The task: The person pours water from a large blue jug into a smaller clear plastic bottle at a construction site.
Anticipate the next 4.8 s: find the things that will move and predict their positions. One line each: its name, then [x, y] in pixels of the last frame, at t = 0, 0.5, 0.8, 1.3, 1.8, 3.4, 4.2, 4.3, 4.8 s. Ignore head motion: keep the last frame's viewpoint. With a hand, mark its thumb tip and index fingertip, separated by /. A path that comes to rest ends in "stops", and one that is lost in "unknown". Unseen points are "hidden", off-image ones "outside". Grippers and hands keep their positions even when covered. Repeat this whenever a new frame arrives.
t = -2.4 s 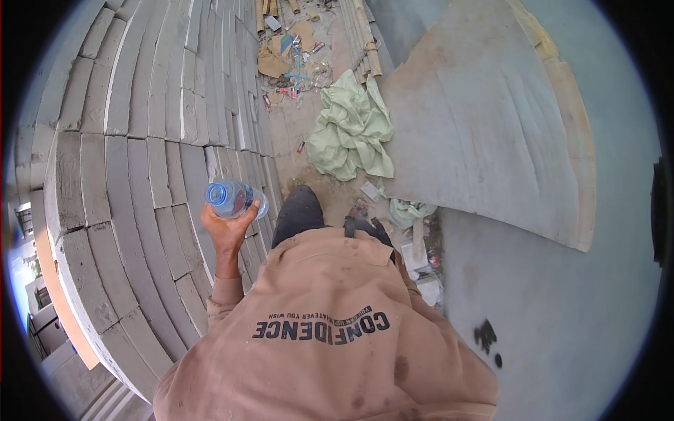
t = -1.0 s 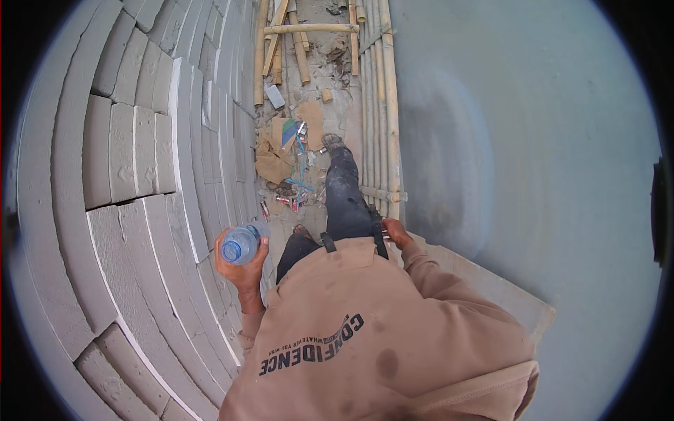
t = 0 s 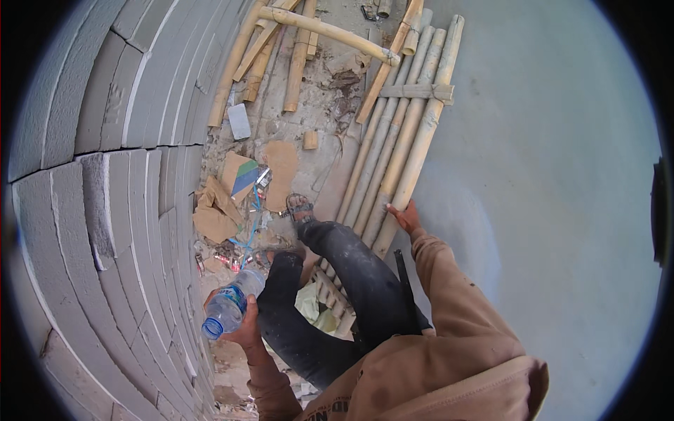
small clear plastic water bottle: [232, 304] [237, 270] [245, 283] [237, 290] [284, 298] [268, 318] [228, 383] [226, 398] outside
left hand: [249, 293]/[216, 289] [243, 260]/[227, 265] [249, 272]/[233, 279] [237, 277]/[225, 285] [287, 286]/[274, 294] [278, 306]/[263, 314] [236, 376]/[215, 388] [240, 390]/[217, 403] outside
right hand: [390, 202]/[403, 199] [406, 184]/[418, 181] [408, 180]/[420, 176] [392, 178]/[407, 173] [386, 176]/[402, 173] [397, 171]/[415, 168] [245, 182]/[242, 158] [245, 175]/[244, 153] [245, 177]/[244, 159]

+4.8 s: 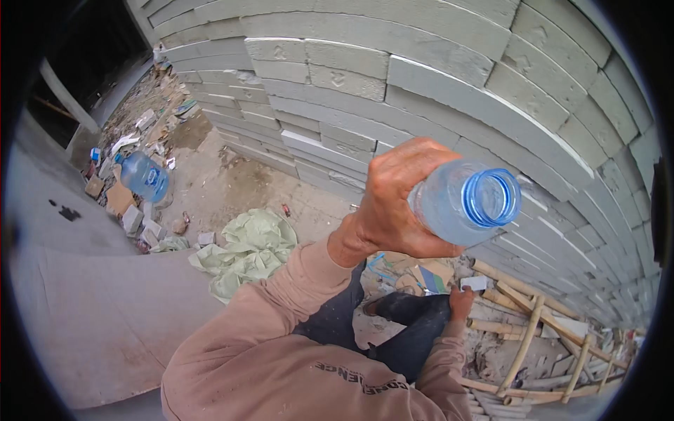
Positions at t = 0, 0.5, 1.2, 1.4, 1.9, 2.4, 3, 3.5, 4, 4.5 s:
small clear plastic water bottle: [458, 202] [492, 302] [523, 333] [544, 334] [596, 334] [595, 372] [551, 318] [452, 221] stops
left hand: [464, 236]/[465, 172] [506, 273]/[535, 238] [543, 303]/[576, 280] [567, 306]/[594, 279] unknown

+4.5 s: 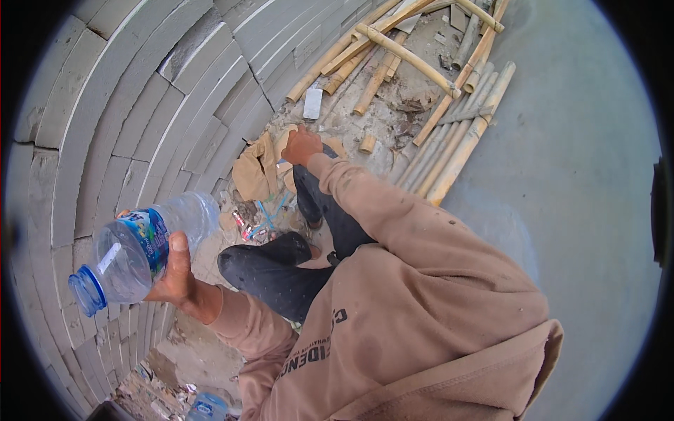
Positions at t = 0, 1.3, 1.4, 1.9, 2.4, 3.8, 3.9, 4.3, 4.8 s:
small clear plastic water bottle: [145, 245] [184, 214] [174, 216] [165, 230] [150, 209] hidden hidden outside outside
left hand: [172, 230]/[106, 230] [209, 201]/[165, 194] [204, 199]/[163, 193] [194, 211]/[148, 209] [173, 195]/[128, 192] unknown
right hand: [285, 146]/[294, 136] [288, 150]/[296, 139] [288, 146]/[297, 135] [293, 148]/[302, 134] [290, 153]/[299, 143] [411, 259]/[397, 258] [414, 236]/[402, 234] [464, 151]/[448, 159] [494, 65]/[488, 78]

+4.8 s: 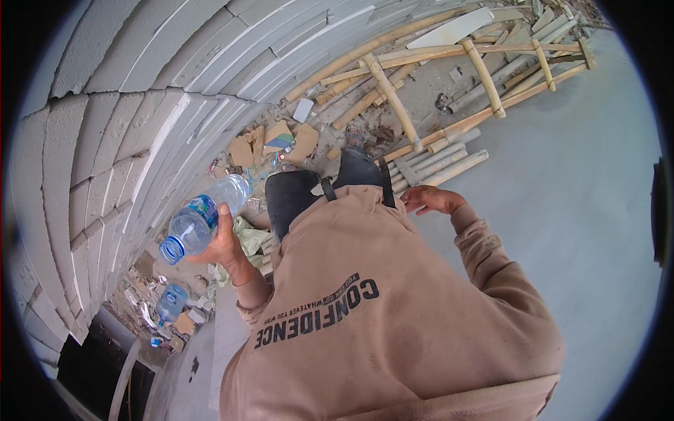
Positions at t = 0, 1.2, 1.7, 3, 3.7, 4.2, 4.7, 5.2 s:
small clear plastic water bottle: [206, 216] [229, 262] [247, 228] [280, 172] [297, 209] [313, 209] [318, 214] [320, 214]
left hand: [219, 199]/[188, 204] [223, 243]/[214, 262] [243, 213]/[234, 237] [275, 160]/[272, 172] [288, 206]/[291, 215] [303, 206]/[309, 213] [308, 212]/[314, 218] [310, 214]/[313, 221]
right hand: [407, 199]/[401, 200] [388, 52]/[386, 50] [409, 80]/[410, 80] [425, 61]/[421, 54] [417, 63]/[410, 56] stops

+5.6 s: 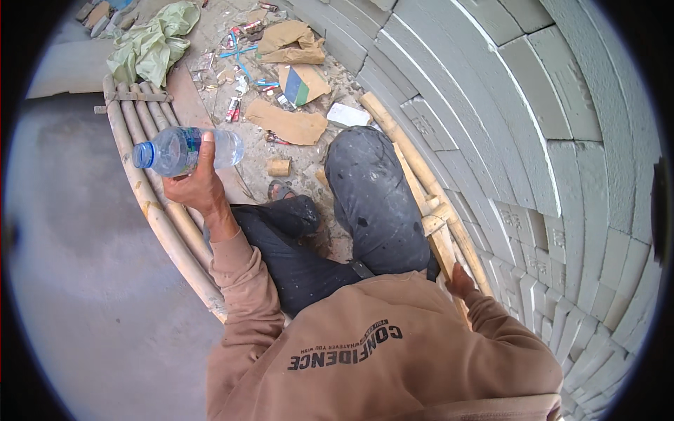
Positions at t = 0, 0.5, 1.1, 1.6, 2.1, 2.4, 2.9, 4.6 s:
small clear plastic water bottle: [190, 151] [196, 156] [205, 145] [157, 217] outside hidden hidden hidden
left hand: [204, 132]/[184, 135] [214, 141]/[195, 147] [227, 131]/[200, 137] [231, 177]/[87, 173] unknown
right hand: [446, 277]/[454, 264] [394, 140]/[379, 146] [317, 116]/[316, 111] [312, 116]/[313, 114] [316, 111]/[317, 108] [310, 114]/[306, 105] [313, 112]/[307, 104] [310, 101]/[312, 102]

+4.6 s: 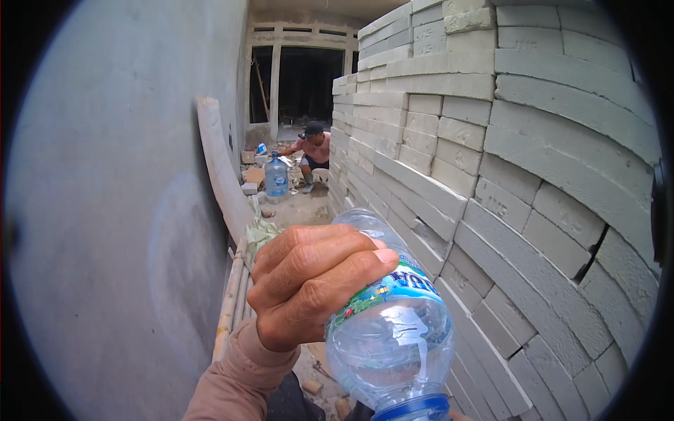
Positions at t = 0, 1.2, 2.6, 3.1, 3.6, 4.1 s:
small clear plastic water bottle: [385, 318] [389, 322] [399, 334] [402, 341] [396, 350] [372, 342]
left hand: [407, 292]/[398, 253] [412, 287]/[405, 247] [423, 298]/[421, 257] [426, 296]/[424, 259] [424, 302]/[422, 265] [405, 306]/[383, 262]

